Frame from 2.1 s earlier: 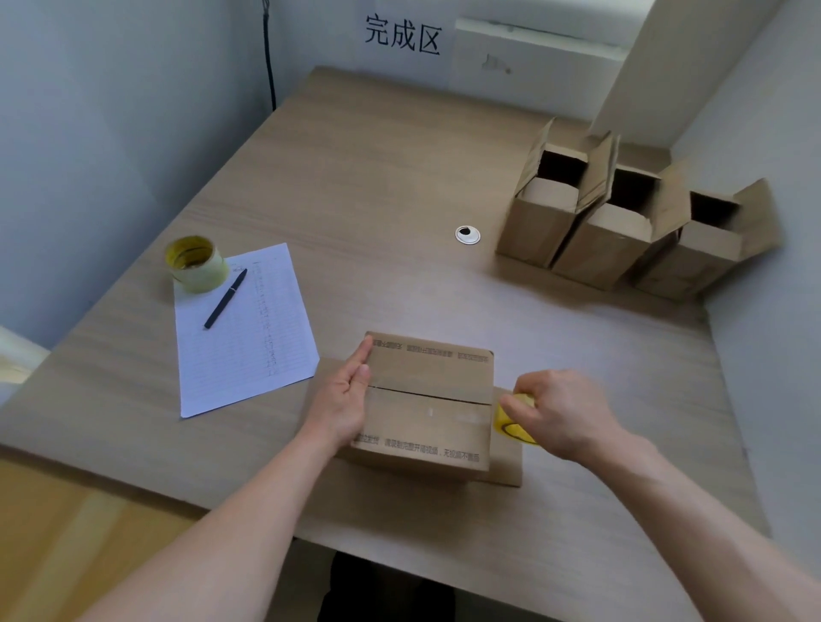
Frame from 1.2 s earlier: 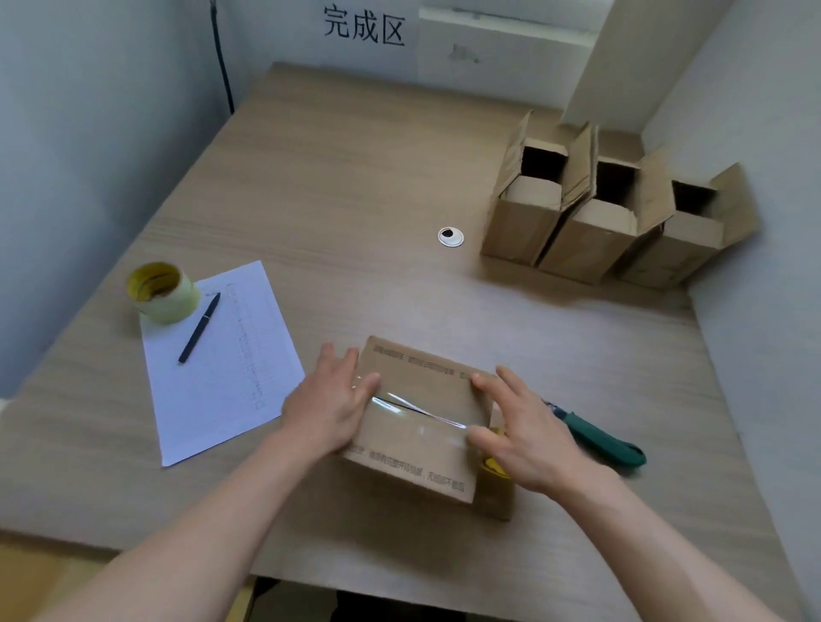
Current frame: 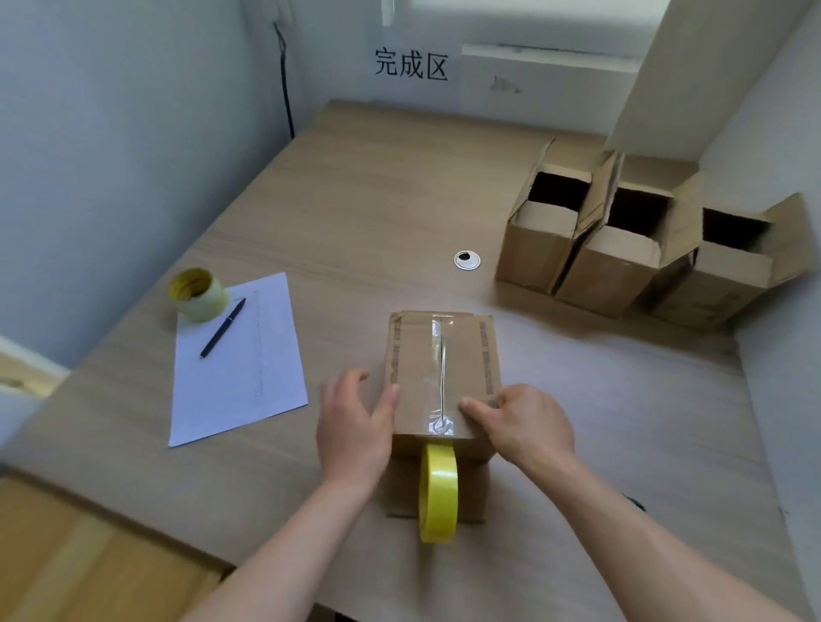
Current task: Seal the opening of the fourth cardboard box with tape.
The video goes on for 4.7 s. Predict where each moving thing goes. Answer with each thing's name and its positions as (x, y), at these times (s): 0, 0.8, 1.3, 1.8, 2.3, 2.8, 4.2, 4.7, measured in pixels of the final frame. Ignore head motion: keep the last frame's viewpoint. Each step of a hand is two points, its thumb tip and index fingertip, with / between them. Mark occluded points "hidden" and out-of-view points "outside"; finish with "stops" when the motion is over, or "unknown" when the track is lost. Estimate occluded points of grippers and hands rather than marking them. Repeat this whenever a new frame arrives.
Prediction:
yellow tape roll: (439, 492) (437, 526) (437, 516) (439, 517) (438, 518) (482, 555) (552, 496) (524, 540)
green utility knife: (634, 503) (634, 503) (589, 488) (522, 482) (565, 482) (609, 508) stops
left hand: (398, 392)/(376, 373) (446, 469)/(448, 472) (445, 456)/(446, 466) (446, 460)/(447, 474) (440, 465)/(437, 475) (478, 506)/(495, 502) (499, 444)/(486, 393) (495, 478)/(490, 493)
right hand: (466, 395)/(501, 422) (464, 395)/(497, 424) (596, 525)/(602, 491) (515, 495)/(505, 471) (569, 510)/(562, 479) (473, 521)/(469, 494) (526, 445)/(533, 449) (486, 493)/(489, 488)

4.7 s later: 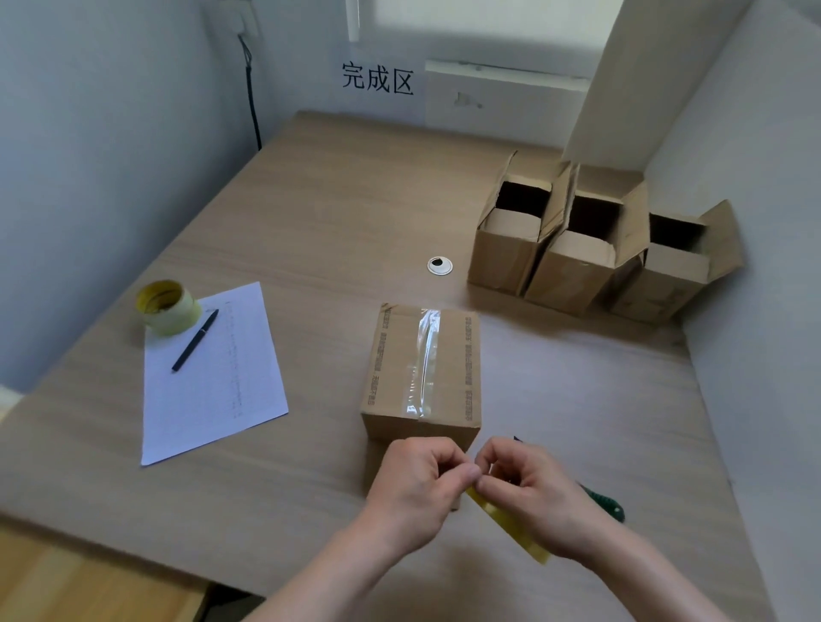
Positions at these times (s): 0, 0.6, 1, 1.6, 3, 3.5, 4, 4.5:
yellow tape roll: (508, 523) (513, 460) (494, 426) (504, 416) (521, 410) (533, 383) stops
green utility knife: (598, 500) (598, 500) (598, 500) (598, 500) (598, 500) (598, 500) (555, 465) (552, 502)
left hand: (479, 468)/(475, 482) (361, 408)/(363, 432) (356, 409)/(353, 423) (421, 421)/(420, 376) (463, 423)/(478, 380) (509, 420)/(516, 374) (497, 410)/(504, 398) (502, 414)/(509, 396)
right hand: (472, 481)/(473, 478) (496, 452)/(484, 410) (474, 425)/(472, 383) (467, 427)/(465, 388) (507, 438)/(511, 418) (515, 420)/(537, 413) (568, 469)/(594, 434) (533, 522)/(539, 490)

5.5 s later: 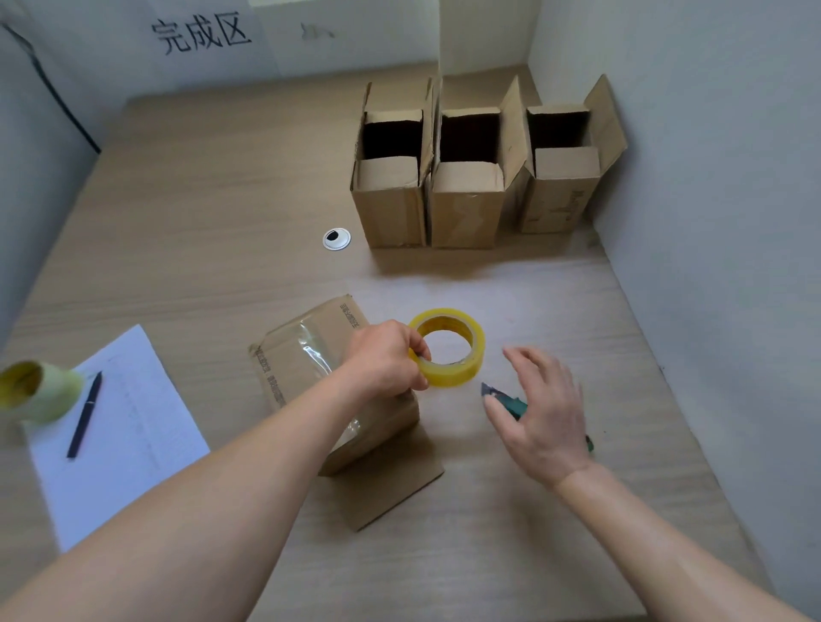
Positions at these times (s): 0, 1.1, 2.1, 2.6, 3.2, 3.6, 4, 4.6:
cardboard box: (328, 378) (326, 391) (321, 387) (300, 373) (294, 375) (293, 372) (291, 363) (278, 334)
yellow tape roll: (445, 346) (413, 334) (436, 416) (431, 415) (437, 440) (376, 444) stops
green utility knife: (516, 407) (536, 438) stops
left hand: (429, 383)/(423, 364) (412, 394)/(399, 365) (368, 416)/(348, 382) (340, 412)/(331, 372) (338, 414)/(334, 367) (304, 396)/(270, 353) (316, 415)/(290, 359) (314, 364)/(264, 314)
right hand: (488, 396)/(505, 351) (424, 379)/(421, 378) (432, 440)/(450, 441) (436, 435)/(444, 430) (448, 467)/(450, 457) (398, 397)/(425, 375) (325, 383)/(347, 351) (341, 341)/(357, 310)

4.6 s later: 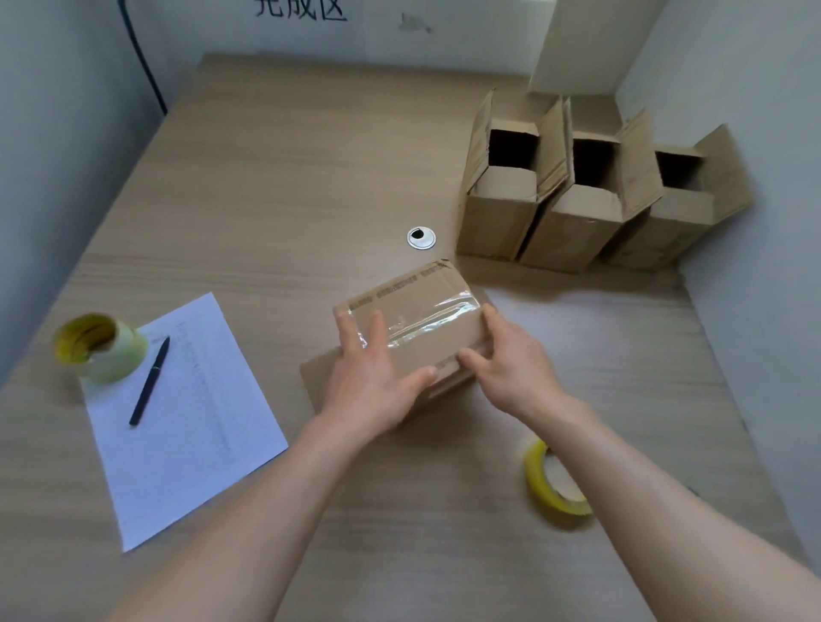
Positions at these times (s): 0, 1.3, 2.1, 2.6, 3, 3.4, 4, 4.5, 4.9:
yellow tape roll: (564, 477) (564, 477) (521, 454) (461, 454) (456, 455) (468, 464) (504, 413) (500, 372) (485, 377)
left hand: (433, 369)/(379, 308) (410, 405)/(409, 346) (473, 417)/(478, 369) (424, 403)/(438, 376) (419, 397)/(425, 408) (400, 423)/(407, 438) (359, 373)/(347, 388) (367, 356)/(354, 366) (406, 374)/(413, 323)
right hand: (461, 349)/(476, 319) (456, 390)/(452, 356) (537, 480)/(530, 475) (492, 476)/(476, 468) (474, 472)/(472, 463) (446, 474)/(460, 430) (478, 415)/(480, 366) (478, 389)/(482, 360) (467, 384)/(472, 358)

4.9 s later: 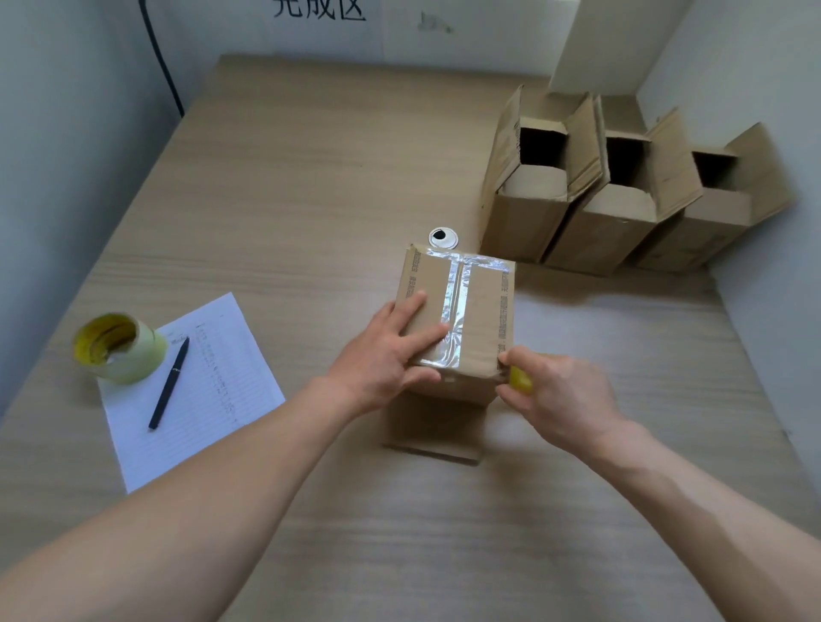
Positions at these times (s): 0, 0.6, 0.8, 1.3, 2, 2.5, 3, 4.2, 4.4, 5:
cardboard box: (454, 323) (455, 320) (459, 319) (453, 359) (443, 361) (431, 361) (431, 361) (434, 363) (432, 363) (428, 370)
yellow tape roll: (523, 380) (537, 366) (529, 370) (549, 411) (583, 357) (587, 365) (587, 364) (552, 399) (554, 389) (604, 435)
green utility knife: hidden hidden hidden hidden hidden (665, 470) (592, 466) hidden hidden (667, 517)
left hand: (435, 376)/(442, 323) (442, 333)/(439, 306) (478, 343)/(444, 310) (461, 388)/(431, 360) (543, 406)/(543, 369) (533, 391)/(544, 372) (541, 394)/(546, 371) (518, 380)/(531, 369) (512, 403)/(521, 377) (514, 405)/(515, 393)
right hand: (499, 387)/(505, 361) (498, 383)/(505, 361) (500, 368)/(509, 358) (523, 422)/(509, 390) (545, 396)/(556, 371) (669, 504)/(677, 474) (578, 485)/(571, 447) (544, 408)/(517, 375) (525, 409)/(523, 413) (589, 446)/(613, 448)

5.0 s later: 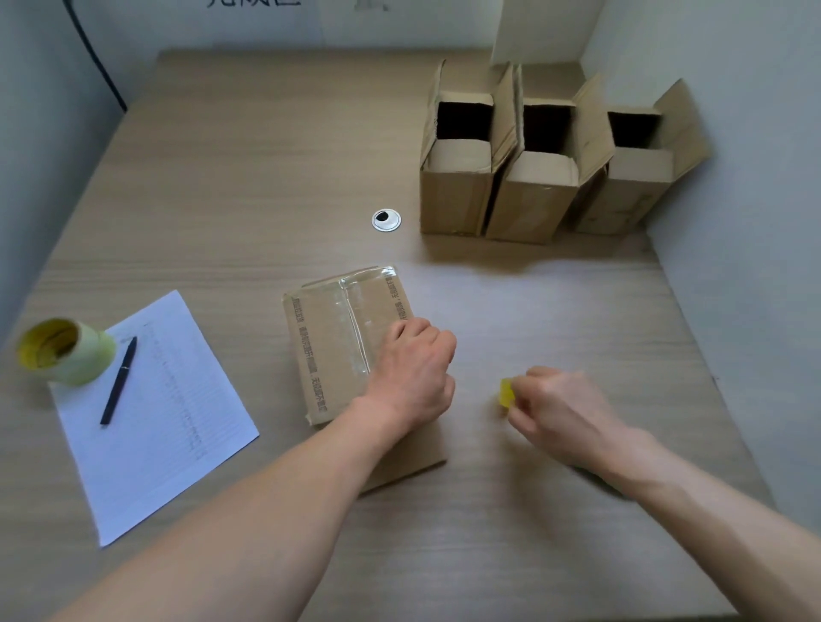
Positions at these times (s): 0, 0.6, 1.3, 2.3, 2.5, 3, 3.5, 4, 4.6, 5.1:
cardboard box: (359, 349) (359, 353) (357, 352) (358, 350) (358, 350) (361, 344) (364, 346) (369, 347) (357, 345) (341, 291)
yellow tape roll: (513, 394) (524, 449) (494, 458) (478, 454) stops
left hand: (436, 374)/(440, 363) (410, 377)/(408, 353) (381, 398)/(372, 377) (343, 406)/(348, 368) (329, 385)/(340, 361) (379, 360)/(374, 310) (310, 266)/(305, 263) (392, 407)/(349, 371) (287, 289)/(311, 305) (313, 283)/(313, 287)
right hand: (511, 407)/(531, 407) (487, 482)/(504, 488) (454, 483)/(460, 476) (389, 404)/(380, 360) (392, 398)/(377, 364) (400, 388)/(382, 348) (402, 387)/(380, 351) (363, 294)/(372, 254) (396, 254)/(382, 294) (368, 287)/(375, 301)

